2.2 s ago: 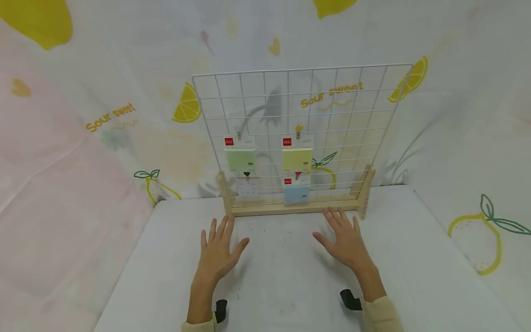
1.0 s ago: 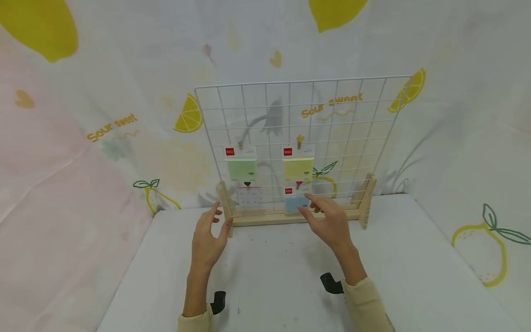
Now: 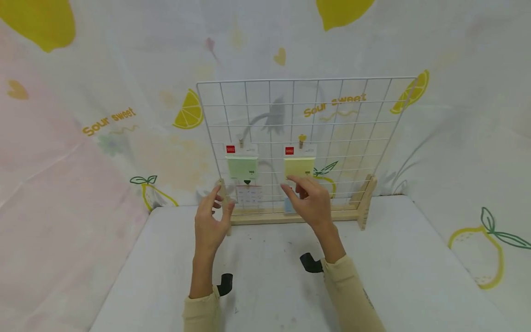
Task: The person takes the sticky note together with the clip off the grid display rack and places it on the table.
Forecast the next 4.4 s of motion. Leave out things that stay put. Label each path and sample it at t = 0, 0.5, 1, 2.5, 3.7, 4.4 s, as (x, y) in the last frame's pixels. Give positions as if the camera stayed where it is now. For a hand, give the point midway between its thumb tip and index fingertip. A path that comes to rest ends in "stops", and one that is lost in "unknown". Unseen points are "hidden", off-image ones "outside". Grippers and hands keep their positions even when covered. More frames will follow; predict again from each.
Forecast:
left hand: (222, 195) (221, 190) (222, 186) (223, 174) (225, 168) (225, 167)
right hand: (280, 184) (269, 172) (262, 161) (243, 144) (235, 135) (235, 136)

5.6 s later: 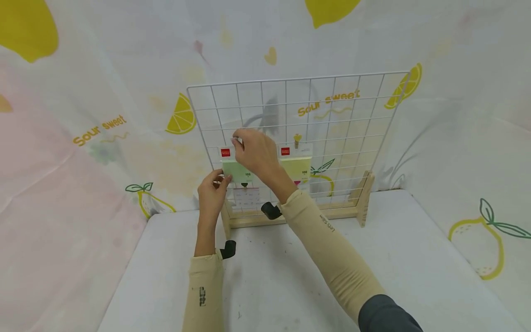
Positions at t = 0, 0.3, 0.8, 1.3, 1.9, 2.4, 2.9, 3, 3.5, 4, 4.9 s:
small wooden clip with pale decoration: (236, 144) (235, 144) (235, 144) (236, 145) (237, 145) (236, 144) (236, 145) (236, 145) (234, 144) (240, 144) (256, 150)
left hand: (223, 174) (223, 174) (223, 174) (224, 176) (224, 176) (222, 177) (222, 176) (222, 176) (221, 176) (219, 178) (216, 185)
right hand: (228, 140) (228, 140) (228, 141) (229, 142) (230, 141) (230, 141) (230, 140) (230, 140) (229, 136) (234, 137) (250, 145)

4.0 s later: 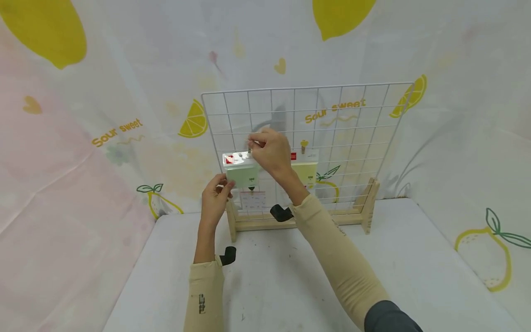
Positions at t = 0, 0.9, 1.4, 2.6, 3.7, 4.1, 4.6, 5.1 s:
green sticky note pack: (241, 172) (238, 178) (234, 181) (230, 188) (220, 199) (218, 204) (211, 212) (206, 217)
small wooden clip with pale decoration: (250, 148) (265, 154) (271, 157) (298, 171) (315, 188) (325, 193) (336, 204) (342, 210)
left hand: (228, 181) (225, 186) (221, 189) (217, 197) (206, 208) (203, 212) (197, 218) (192, 224)
right hand: (244, 141) (259, 149) (267, 153) (292, 167) (311, 187) (322, 194) (332, 203) (339, 210)

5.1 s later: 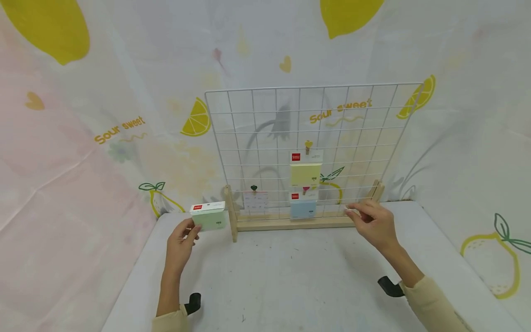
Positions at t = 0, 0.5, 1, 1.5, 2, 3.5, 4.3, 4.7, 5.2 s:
green sticky note pack: (208, 217) (205, 222) (204, 226) (206, 228) (209, 234) (212, 249) (210, 251) stops
small wooden clip with pale decoration: (346, 212) (355, 219) (363, 223) (369, 228) (377, 231) (383, 248) (386, 254) stops
left hand: (194, 224) (191, 229) (190, 233) (191, 235) (193, 239) (197, 253) (195, 257) (193, 260) (193, 262)
right hand: (343, 212) (353, 220) (361, 225) (368, 227) (376, 232) (380, 248) (384, 252) (388, 252) (390, 255)

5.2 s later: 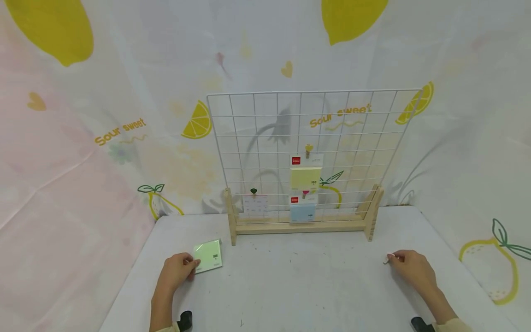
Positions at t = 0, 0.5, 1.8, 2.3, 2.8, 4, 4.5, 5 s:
left hand: (191, 265) (190, 267) (199, 243) (203, 233) (211, 228) (225, 220) (228, 217) (229, 215)
right hand: (389, 259) (389, 260) (383, 237) (382, 232) (384, 230) (379, 220) (377, 215) (372, 212)

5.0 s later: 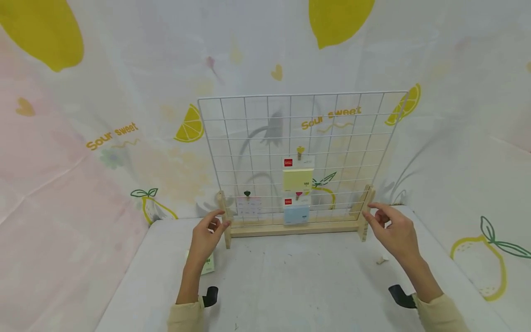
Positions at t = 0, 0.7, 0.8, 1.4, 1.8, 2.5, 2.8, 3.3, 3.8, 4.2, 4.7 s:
left hand: (222, 218) (230, 215) (230, 214) (235, 211) (239, 209) (243, 206) (245, 206) (249, 205) (253, 203) (256, 202) (262, 199)
right hand: (363, 212) (355, 203) (353, 201) (343, 193) (340, 189) (332, 182) (330, 179) (326, 177) (322, 174) (317, 171) (313, 168)

